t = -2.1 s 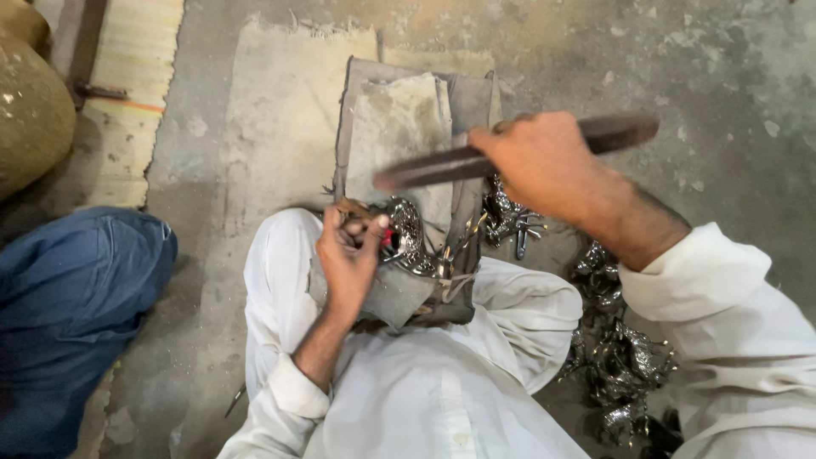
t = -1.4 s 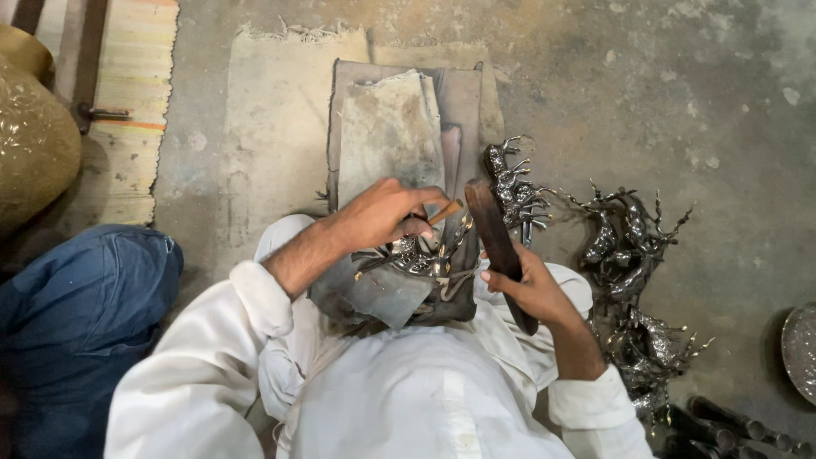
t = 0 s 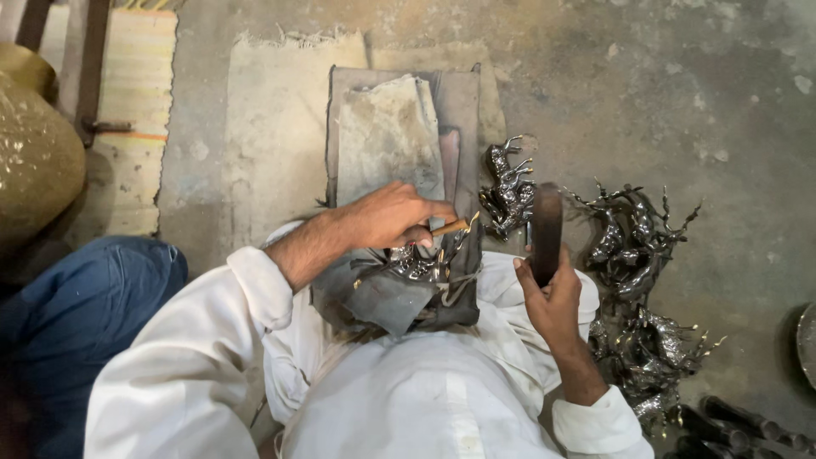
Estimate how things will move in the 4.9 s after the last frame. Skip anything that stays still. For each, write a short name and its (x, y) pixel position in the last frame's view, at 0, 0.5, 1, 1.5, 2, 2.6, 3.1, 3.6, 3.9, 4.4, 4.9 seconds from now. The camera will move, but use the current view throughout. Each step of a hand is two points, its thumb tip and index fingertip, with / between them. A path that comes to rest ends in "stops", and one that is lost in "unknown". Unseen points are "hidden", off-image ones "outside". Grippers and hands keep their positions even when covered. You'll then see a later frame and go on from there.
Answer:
dark wooden mallet stick: (546, 237) (517, 263) (522, 259) (533, 248) (508, 262) (505, 261) (500, 239) (523, 228) (507, 242) stops
small orange-brown chisel: (445, 229) (447, 234) (446, 233) (443, 225) (444, 232) (438, 208) stops
left hand: (431, 248)/(451, 220) (432, 252)/(454, 228) (431, 249)/(457, 224) (429, 243)/(450, 215) (428, 247)/(453, 225) (431, 229)/(444, 199) (425, 230)/(439, 203) (426, 232)/(439, 208) stops
right hand: (517, 262)/(533, 249) (518, 286)/(530, 260) (517, 279)/(532, 260) (506, 269)/(521, 255) (506, 286)/(519, 263) (487, 282)/(489, 262) (497, 262)/(508, 239) (498, 250)/(508, 233) (497, 263)/(509, 237) stops

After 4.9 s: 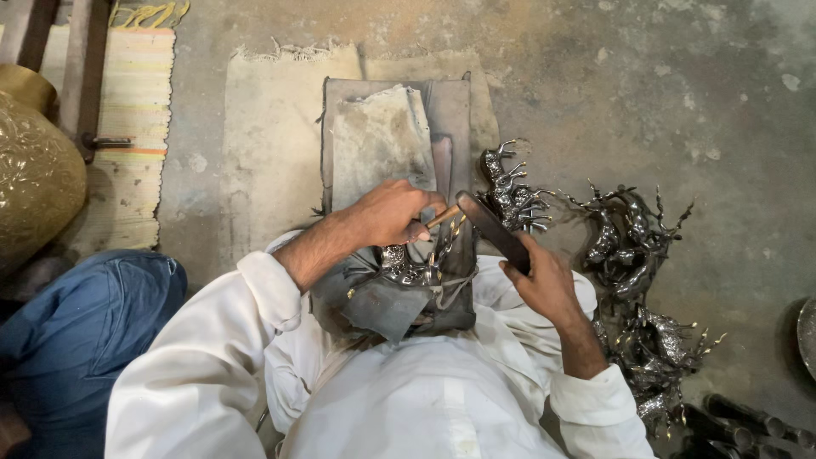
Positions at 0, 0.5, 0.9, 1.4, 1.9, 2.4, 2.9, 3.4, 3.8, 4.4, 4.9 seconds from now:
dark wooden mallet stick: (505, 242) (513, 245) (512, 245) (498, 183) (508, 178) (512, 179) (509, 166) (515, 171) (533, 158) (523, 180) (515, 179)
small orange-brown chisel: (439, 219) (436, 210) (396, 208) (407, 201) (406, 204) (407, 204) (410, 205) (419, 207) stops
left hand: (427, 239)/(440, 216) (427, 230)/(438, 206) (403, 228)/(393, 197) (406, 220)/(401, 190) (408, 221)/(402, 190) (409, 224)/(405, 191) (410, 226)/(409, 196) (416, 226)/(417, 194) (418, 228)/(421, 198) (421, 227)/(423, 194) (418, 225)/(415, 196)
right hand: (503, 266)/(515, 239) (513, 272)/(523, 250) (503, 261)/(494, 241) (481, 203)/(496, 186) (505, 191)/(494, 161) (508, 193)/(501, 164) (501, 188)/(514, 169) (511, 189)/(520, 168) (513, 188)/(527, 169) (523, 194)/(525, 173) (515, 196)/(514, 166)

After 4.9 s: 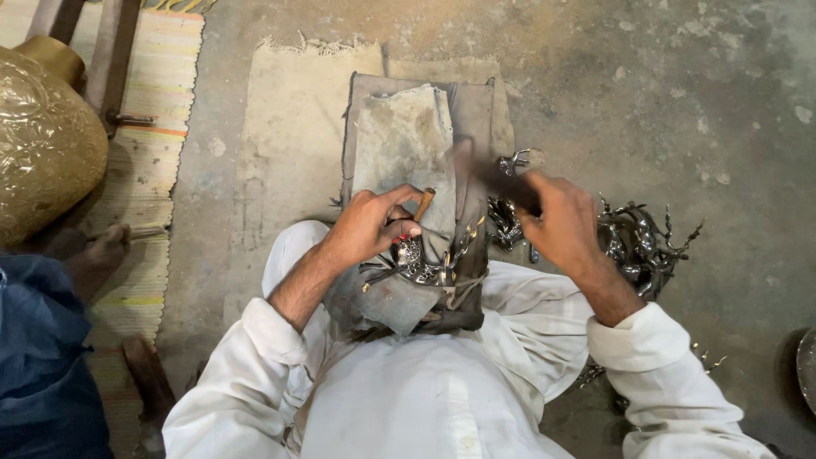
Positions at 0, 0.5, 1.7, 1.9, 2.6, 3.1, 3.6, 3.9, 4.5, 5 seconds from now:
dark wooden mallet stick: (520, 191) (522, 182) (541, 214) (535, 218) (504, 206) (491, 143) (507, 140) (502, 134) (484, 120) (479, 116)
small orange-brown chisel: (422, 208) (427, 209) (437, 220) (436, 220) (396, 205) (393, 202) (400, 203) stops
left hand: (420, 230)/(420, 200) (420, 230)/(426, 201) (422, 235)/(447, 208) (421, 233)/(444, 206) (412, 218)/(391, 200) (408, 213)/(386, 198) (415, 215)/(392, 196) (417, 217)/(396, 197) stops
right hand: (519, 209)/(521, 179) (514, 205)/(526, 188) (545, 225)/(538, 197) (540, 233)/(533, 203) (497, 231)/(508, 211) (489, 157)/(464, 137) (499, 149)/(476, 132) (502, 145)/(476, 123) (490, 138)/(468, 110) (491, 141)/(473, 113)

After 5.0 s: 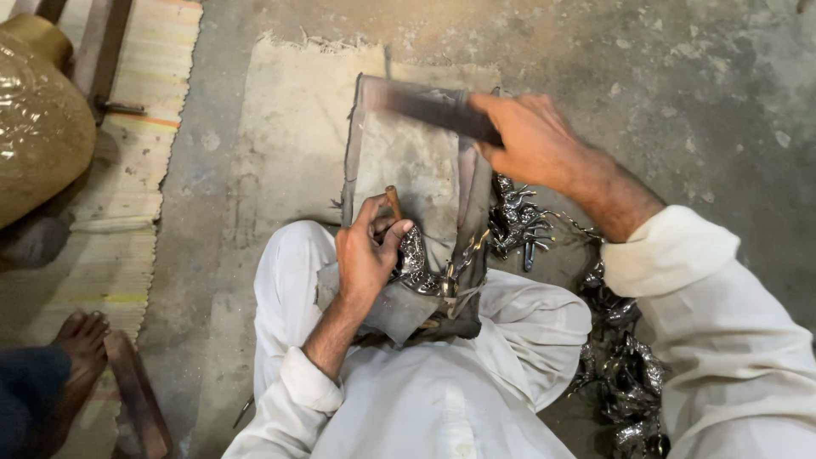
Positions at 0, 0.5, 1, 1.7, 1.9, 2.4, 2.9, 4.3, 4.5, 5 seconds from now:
dark wooden mallet stick: (472, 122) (499, 141) (512, 150) (503, 163) (491, 145) (512, 163) (502, 148) (487, 160) (495, 155) (493, 154)
left hand: (408, 221)/(388, 196) (409, 224)/(391, 199) (413, 230)/(397, 202) (410, 230)/(396, 201) (406, 228)/(390, 204) (408, 226)/(389, 204) (408, 228)/(392, 205) (395, 225)/(369, 214) (397, 224)/(375, 210) (402, 227)/(382, 211)
right hand: (482, 147)/(465, 119) (492, 156)/(475, 139) (512, 161)/(484, 144) (508, 183)/(493, 158) (497, 166)/(490, 135) (510, 186)/(486, 152) (502, 164)/(490, 139) (483, 177)/(461, 147) (490, 164)/(465, 142) (494, 170)/(477, 144)

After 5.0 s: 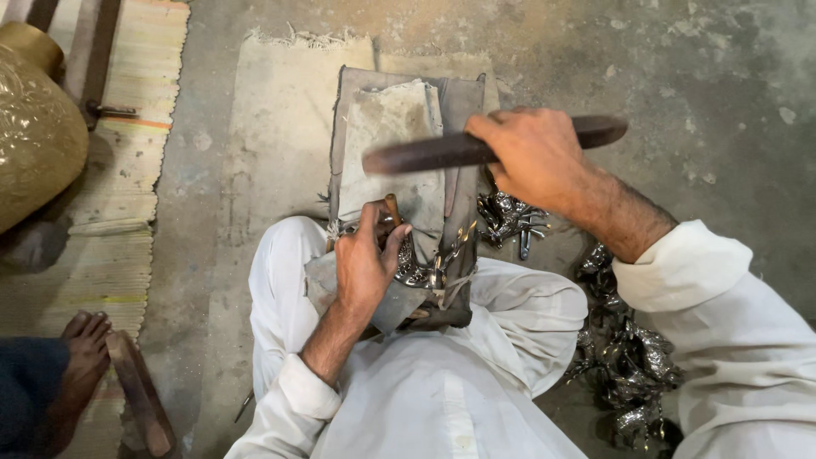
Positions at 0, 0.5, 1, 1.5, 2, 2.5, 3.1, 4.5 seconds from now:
dark wooden mallet stick: (495, 145) (488, 137) (490, 133) (498, 139) (514, 155) (518, 172) (472, 239) (523, 229)
small orange-brown chisel: (394, 212) (395, 209) (399, 208) (400, 207) (405, 208) (386, 211) (358, 198) (416, 239)
left hand: (406, 222)/(385, 207) (408, 223)/(387, 205) (410, 222)/(388, 202) (411, 222)/(392, 201) (416, 224)/(395, 202) (400, 224)/(384, 199) (377, 213)/(364, 192) (415, 255)/(419, 229)
right hand: (496, 161)/(479, 136) (495, 160)/(476, 127) (497, 156)/(486, 131) (496, 160)/(483, 133) (516, 173)/(492, 147) (517, 189)/(500, 165) (449, 259)/(466, 264) (516, 242)/(528, 214)

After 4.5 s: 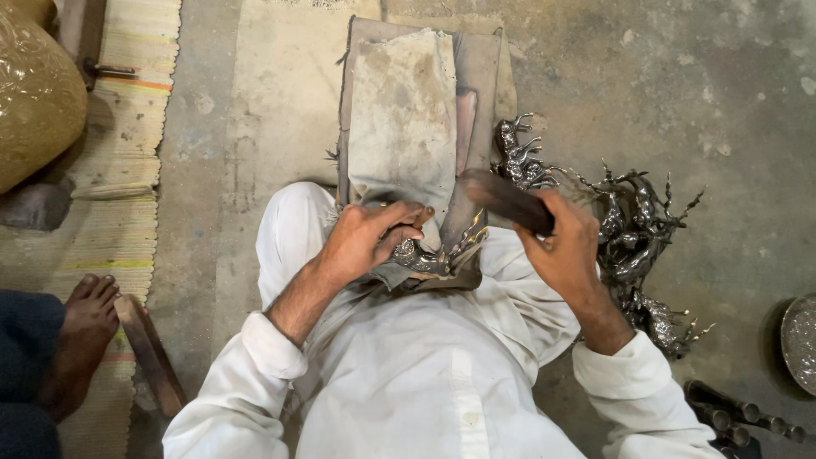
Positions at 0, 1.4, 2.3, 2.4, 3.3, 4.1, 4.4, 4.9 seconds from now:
dark wooden mallet stick: (523, 209) (551, 215) (559, 223) (559, 212) (534, 204) (598, 188) (552, 206) (548, 217)
left hand: (414, 235)/(418, 208) (410, 238)/(428, 211) (397, 237)/(430, 215) (393, 239)/(429, 216) (415, 236)/(425, 209) (418, 233)/(426, 208) (419, 235)/(424, 210) (405, 227)/(413, 206)
right hand: (516, 222)/(528, 194) (548, 232)/(541, 196) (556, 239)/(547, 204) (548, 225)/(560, 189) (538, 217)/(536, 186) (557, 199)/(576, 185) (549, 220)/(539, 190) (545, 232)/(534, 196)

